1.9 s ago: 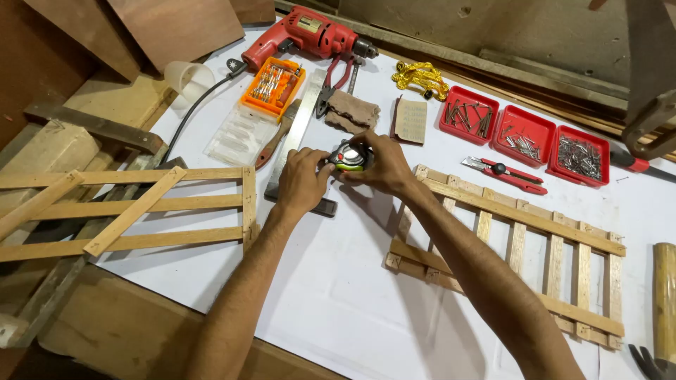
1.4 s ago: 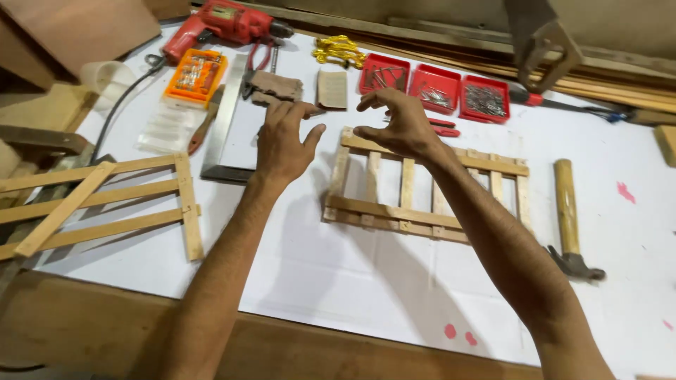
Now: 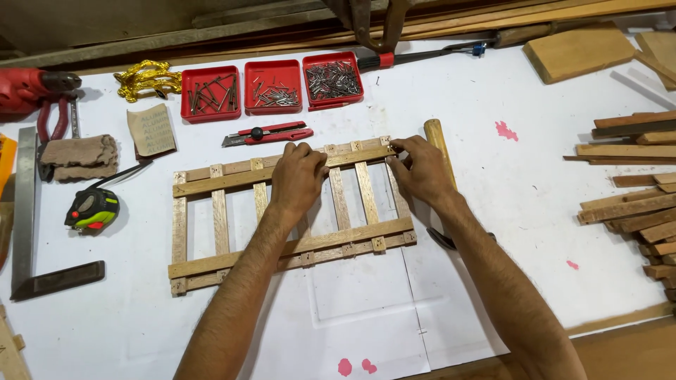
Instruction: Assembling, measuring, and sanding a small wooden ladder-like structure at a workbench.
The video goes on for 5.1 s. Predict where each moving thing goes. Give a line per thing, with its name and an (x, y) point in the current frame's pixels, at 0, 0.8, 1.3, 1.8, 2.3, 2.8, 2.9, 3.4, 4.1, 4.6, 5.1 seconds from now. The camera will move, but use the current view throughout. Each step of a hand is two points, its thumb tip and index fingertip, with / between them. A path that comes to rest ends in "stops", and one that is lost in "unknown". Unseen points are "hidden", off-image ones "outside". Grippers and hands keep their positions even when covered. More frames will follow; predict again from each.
claw hammer with wooden handle: (440, 158) (442, 187) (464, 179) (461, 149) (407, 158) (441, 176) (443, 172) (435, 169) (461, 188) (479, 222) (479, 222)
left hand: (328, 168)/(323, 160) (443, 260)/(439, 235) (483, 229)/(478, 214) (445, 190)/(451, 181) (343, 174)/(347, 163) (382, 184)/(375, 165) (384, 185)/(375, 164) (377, 181)/(371, 160) (385, 191)/(374, 164) (428, 192)/(425, 164) (592, 224)/(594, 198)
right hand: (389, 161)/(391, 145) (480, 204)/(459, 198) (518, 193)/(516, 172) (426, 191)/(442, 180) (388, 164)/(382, 156) (427, 165)/(428, 160) (429, 161)/(430, 155) (422, 156)/(422, 156) (446, 193)/(458, 180) (481, 209)/(491, 195) (629, 241)/(636, 241)

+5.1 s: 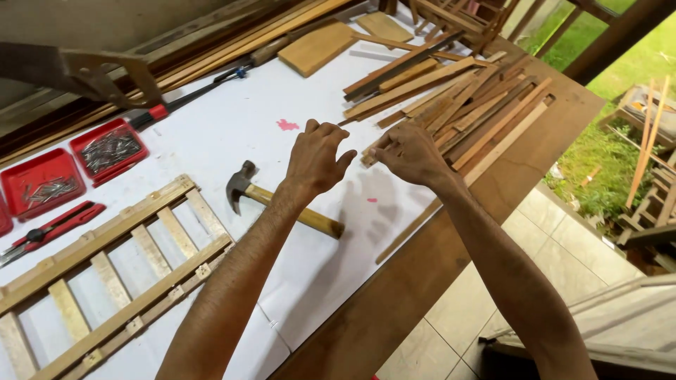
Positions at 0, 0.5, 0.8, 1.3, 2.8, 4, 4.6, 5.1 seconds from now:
pale thin wooden slat: hidden hidden hidden (418, 108) (279, 131) (66, 307) (59, 306) (77, 301)
left hand: (352, 155)/(344, 137) (410, 162)/(408, 141) (406, 149)/(407, 142) (409, 112)/(401, 107) (181, 144)/(174, 143) outside outside outside
right hand: (374, 153)/(380, 151) (440, 149)/(444, 141) (434, 140)/(435, 127) (426, 114)/(426, 104) (316, 128)/(309, 112) (127, 280)/(123, 269) (127, 271)/(124, 266) (127, 271)/(135, 262)

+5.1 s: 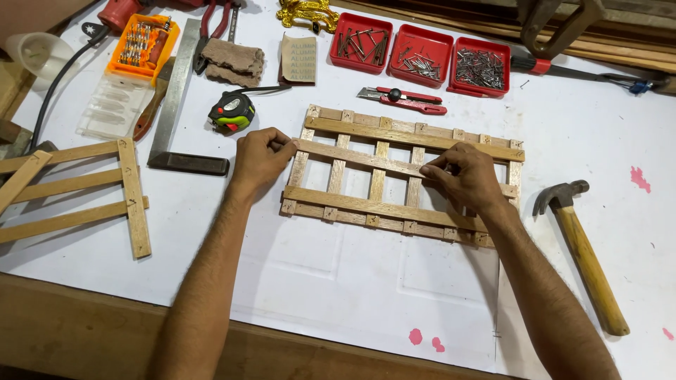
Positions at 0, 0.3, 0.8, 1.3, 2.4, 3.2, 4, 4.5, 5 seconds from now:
yellowish thin wooden slat: (391, 209) (391, 209) (391, 209) (388, 213) (391, 211) (407, 220) stops
left hand: (297, 144)/(292, 148) (297, 148)/(283, 142) (419, 218)/(415, 203) (464, 234)/(460, 225) (463, 228)/(458, 222) (483, 147)/(476, 121) (447, 81)/(452, 68) (445, 76)/(448, 68) (513, 85)/(524, 67)
right hand: (425, 173)/(431, 171) (428, 168)/(428, 159) (514, 223)/(507, 205) (529, 243)/(524, 228) (529, 244)/(524, 229) (543, 176)/(549, 163) (469, 81)/(470, 71) (480, 65)/(480, 63) (554, 79)/(547, 59)

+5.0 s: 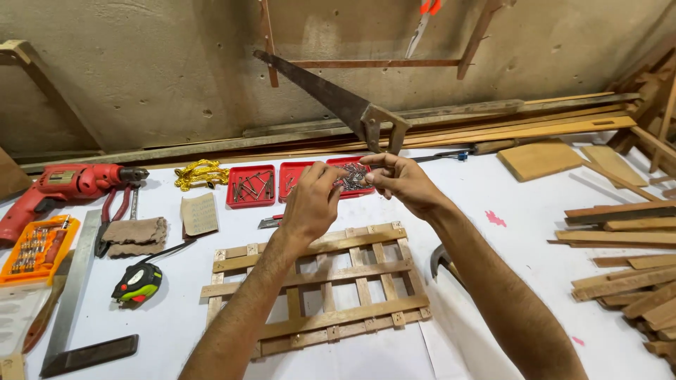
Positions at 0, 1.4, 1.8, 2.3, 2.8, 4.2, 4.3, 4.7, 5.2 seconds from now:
claw hammer with wooden handle: (447, 264) (458, 266) (467, 272) (459, 292) (463, 291) (458, 297) (466, 292) (483, 282) (494, 299)
small metal nail: (368, 175) (423, 290) (426, 296) (425, 295) (426, 298) (427, 300) (427, 300) (427, 300) hidden
left hand: (343, 188)/(344, 175) (422, 292)/(420, 288) (426, 296)/(422, 292) (427, 299)/(422, 295) (423, 299)/(420, 294) (424, 304)/(412, 283) (422, 302)/(411, 282) (416, 305)/(414, 285) (351, 307)/(348, 288)
right hand: (370, 175)/(363, 163) (479, 295)/(484, 280) (489, 291)/(483, 294) (484, 316)/(467, 285) (491, 314)/(473, 285) (480, 319)/(458, 288) (485, 314)/(471, 284) (490, 298)/(487, 273) (399, 294)/(402, 272)

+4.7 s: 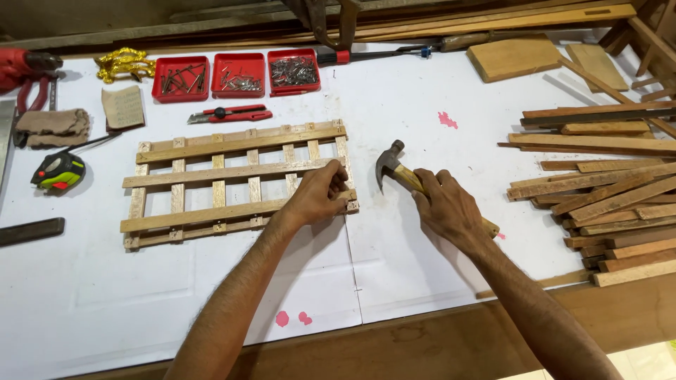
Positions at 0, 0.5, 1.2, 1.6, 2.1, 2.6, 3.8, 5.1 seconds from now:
claw hammer with wooden handle: (416, 183) (420, 198) (420, 198) (420, 198) (420, 198) (420, 198) (420, 198) (414, 186)
left hand: (342, 200)/(342, 181) (262, 192)/(258, 174) (116, 223)/(115, 212) (122, 223)/(120, 216) (116, 222)/(108, 208) (163, 115)/(154, 102) (241, 83)/(243, 73) (397, 140)/(393, 137)
right hand: (416, 196)/(419, 173) (314, 184)/(322, 164) (171, 218)/(169, 210) (172, 220)/(170, 210) (174, 223)/(164, 212) (250, 132)/(250, 125) (282, 72)/(286, 74) (411, 199)/(422, 181)

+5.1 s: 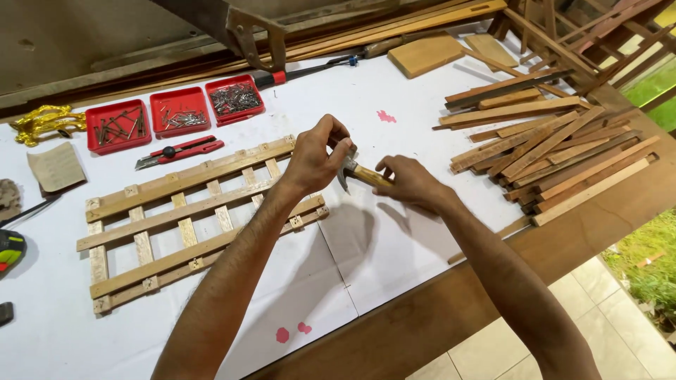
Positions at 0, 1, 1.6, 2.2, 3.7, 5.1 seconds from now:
claw hammer with wooden handle: (375, 179) (350, 200) (350, 200) (363, 186) (60, 228) outside
pale thin wooden slat: (185, 212) (199, 208) (194, 203) (189, 197) stops
yellowish thin wooden slat: (201, 250) (201, 250) (201, 250) (201, 250) (209, 227) (216, 227)
small metal nail: (350, 142) hidden hidden (289, 175) (72, 268) (89, 271)
left hand: (349, 141)/(345, 139) (91, 228)/(85, 229) (91, 226)/(82, 224) (289, 175)/(287, 171) (69, 271)/(71, 267) (90, 274)/(85, 272)
right hand: (374, 194)/(380, 175) (290, 170)/(307, 156) (290, 166)/(305, 156) (370, 198)/(374, 184) (148, 243)/(160, 231) (101, 261)/(128, 253)

